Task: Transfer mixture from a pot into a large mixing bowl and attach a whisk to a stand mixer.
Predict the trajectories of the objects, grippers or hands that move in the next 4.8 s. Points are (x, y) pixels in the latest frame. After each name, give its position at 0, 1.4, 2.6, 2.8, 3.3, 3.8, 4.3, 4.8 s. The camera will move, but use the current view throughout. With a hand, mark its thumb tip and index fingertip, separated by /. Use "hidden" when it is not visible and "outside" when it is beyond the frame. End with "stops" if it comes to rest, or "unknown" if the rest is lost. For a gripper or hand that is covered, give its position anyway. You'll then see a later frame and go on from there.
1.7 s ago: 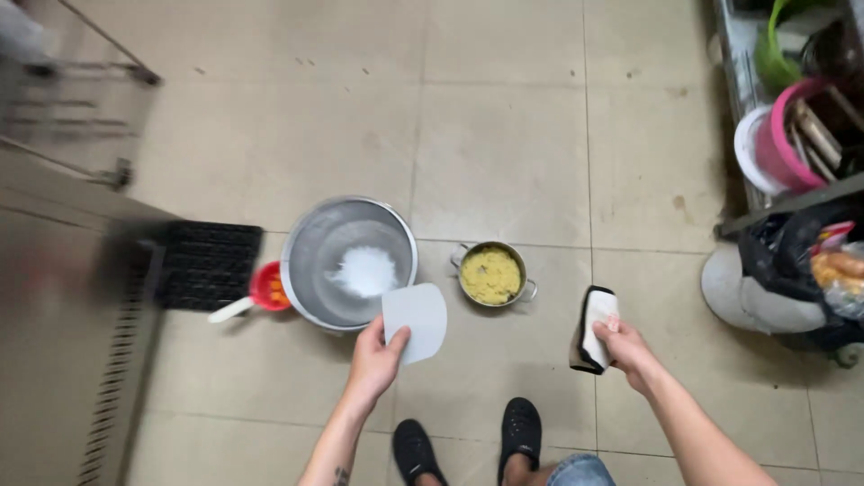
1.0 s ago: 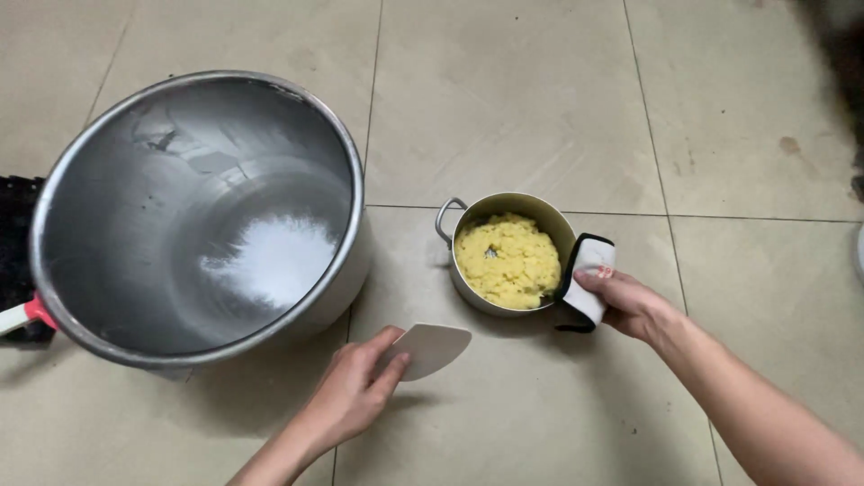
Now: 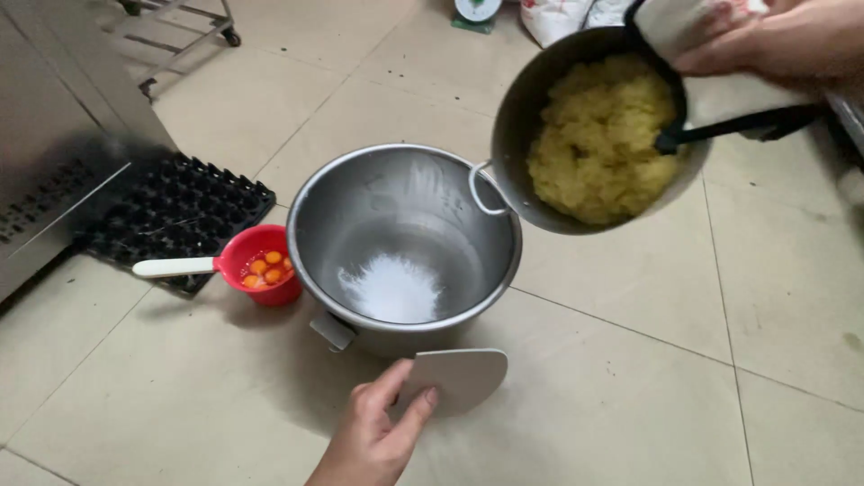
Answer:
small metal pot with two handles: (599, 131) (404, 192) (500, 124) (646, 155) (595, 392) (537, 403) (537, 403) (526, 420)
white plastic dough scraper: (456, 381) (249, 294) (348, 308) (441, 319) (609, 358) (545, 366) (574, 419) (546, 412)
white pot holder with black trim: (722, 74) (433, 226) (613, 125) (790, 189) (667, 428) outside outside outside
lump of yellow dough: (603, 139) (412, 292) stops
left hand: (433, 402)/(437, 384) (248, 309)/(244, 292) (338, 330)/(341, 299) (424, 337)/(430, 306) (580, 359)/(580, 353) (526, 366)/(525, 362) (547, 421)/(554, 425) (526, 404)/(533, 399)
right hand: (690, 67)/(694, 68) (434, 236)/(445, 240) (602, 132)/(616, 89) (775, 178)/(779, 155) (664, 411)/(667, 417) outside outside outside

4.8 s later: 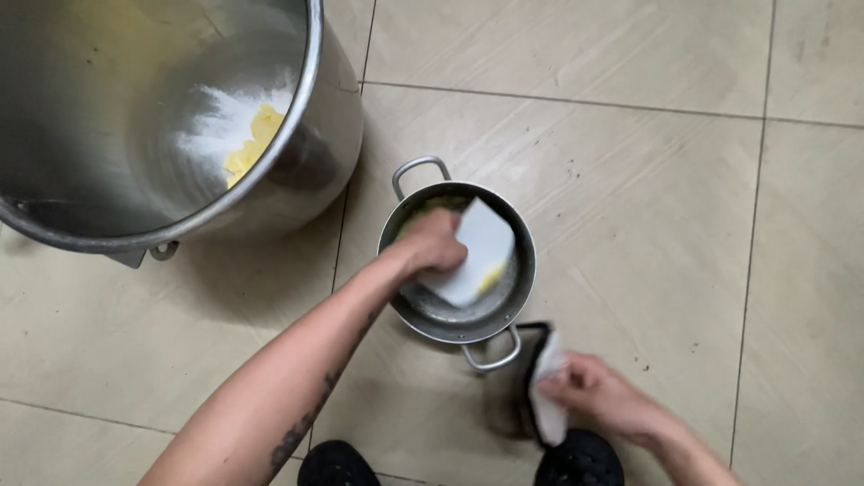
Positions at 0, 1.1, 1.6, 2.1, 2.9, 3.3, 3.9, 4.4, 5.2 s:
small metal pot with two handles: (456, 263) (465, 274) (465, 281) (459, 281) (456, 279) (438, 312) stops
white plastic dough scraper: (475, 252) (472, 238) (499, 294) (476, 262) (475, 273) (252, 84) (216, 75) (442, 248) (484, 306)
white pot holder with black trim: (540, 385) (560, 333) (520, 366) (550, 327) (509, 398) (576, 318) (548, 317) (535, 367) (525, 355)
left hand: (444, 253)/(462, 239) (450, 259)/(454, 256) (479, 295)/(489, 283) (453, 288)/(458, 274) (456, 279)/(469, 271) (200, 112)/(241, 26) (186, 84)/(194, 73) (404, 257)/(420, 230) (471, 306)/(471, 294)
right hand: (546, 388)/(533, 387) (548, 323)/(556, 331) (523, 359)/(514, 357) (550, 321)/(538, 319) (514, 391)/(513, 392) (586, 312)/(578, 321) (552, 314)/(547, 330) (542, 361)/(532, 364) (516, 349)/(529, 355)

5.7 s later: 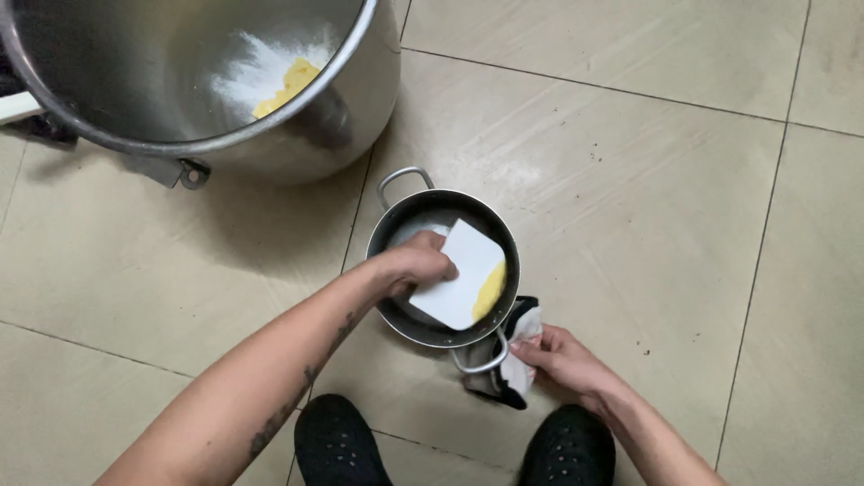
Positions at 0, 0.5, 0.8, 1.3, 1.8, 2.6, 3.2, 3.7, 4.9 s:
small metal pot with two handles: (443, 269) (443, 264) (453, 267) (438, 261) (447, 273) (440, 267) (437, 256) (444, 251) (444, 251)
white plastic dough scraper: (463, 275) (494, 265) (490, 277) (438, 229) (484, 284) (483, 274) (429, 220) (486, 263) outside
white pot holder with black trim: (513, 354) (531, 314) (516, 342) (531, 319) (512, 346) (508, 335) (561, 353) (541, 311) (518, 297)
left hand: (453, 274)/(456, 261) (478, 286)/(473, 274) (469, 276)/(473, 269) (423, 259)/(419, 238) (463, 284)/(478, 277) (467, 282)/(468, 268) (420, 241)/(415, 233) (465, 266)/(474, 257) outside
right hand: (510, 349)/(514, 350) (524, 312)/(525, 317) (517, 336)/(508, 338) (532, 315)/(523, 316) (515, 340)/(510, 346) (512, 331)/(503, 332) (572, 357)/(566, 360) (542, 308)/(535, 317) (528, 295)/(517, 306)

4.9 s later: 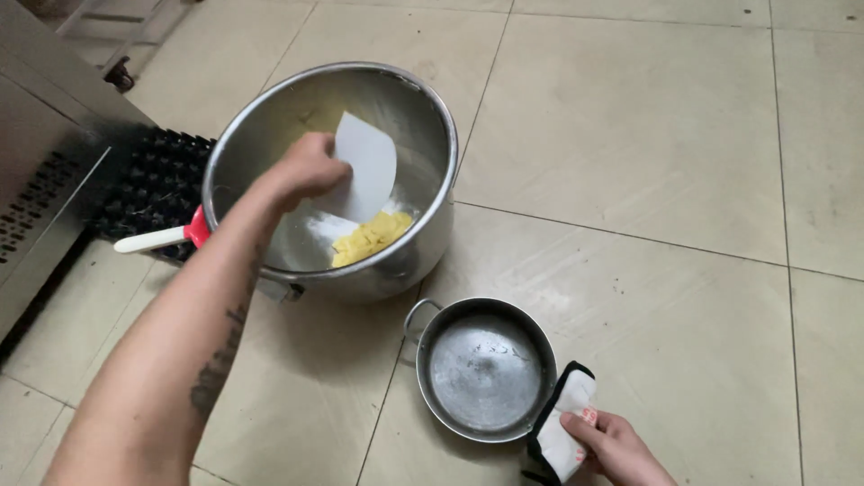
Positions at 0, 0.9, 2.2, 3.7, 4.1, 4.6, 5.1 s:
small metal pot with two handles: (486, 370) (486, 370) (486, 370) (486, 370) (486, 370) (492, 361) (628, 242)
white plastic dough scraper: (360, 167) (507, 332) (532, 385) (353, 182) (426, 173) (491, 358) (618, 242)
white pot holder with black trim: (562, 423) (579, 445) (573, 443) (619, 412) (540, 464) (523, 452) (696, 373)
left hand: (336, 175)/(341, 161) (486, 331)/(487, 330) (513, 394)/(514, 381) (328, 186)/(342, 180) (388, 170)/(403, 125) (459, 319)/(459, 255) (439, 248)/(443, 157)
right hand: (571, 420)/(561, 433) (576, 440)/(572, 443) (564, 438)/(560, 436) (633, 407)/(620, 426) (550, 459)/(539, 469) (536, 450)/(522, 453) (713, 370)/(683, 371)

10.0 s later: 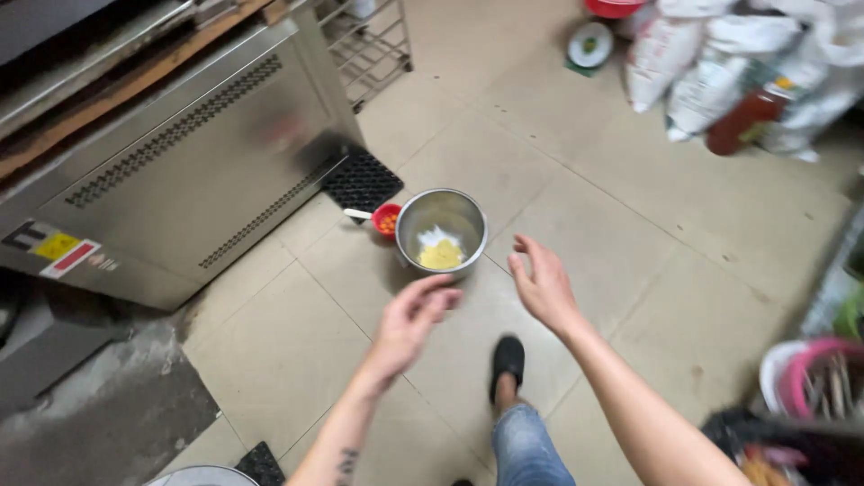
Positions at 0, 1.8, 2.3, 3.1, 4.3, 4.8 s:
large steel mixing bowl: (441, 232) (313, 260) (9, 315) outside outside outside
lump of yellow dough: (440, 254) (315, 283) (41, 344) outside outside outside
left hand: (442, 298)/(448, 275) (255, 324)/(275, 338) outside outside outside outside
right hand: (513, 258)/(517, 237) (351, 190)/(371, 214) (12, 195)/(61, 232) outside outside outside

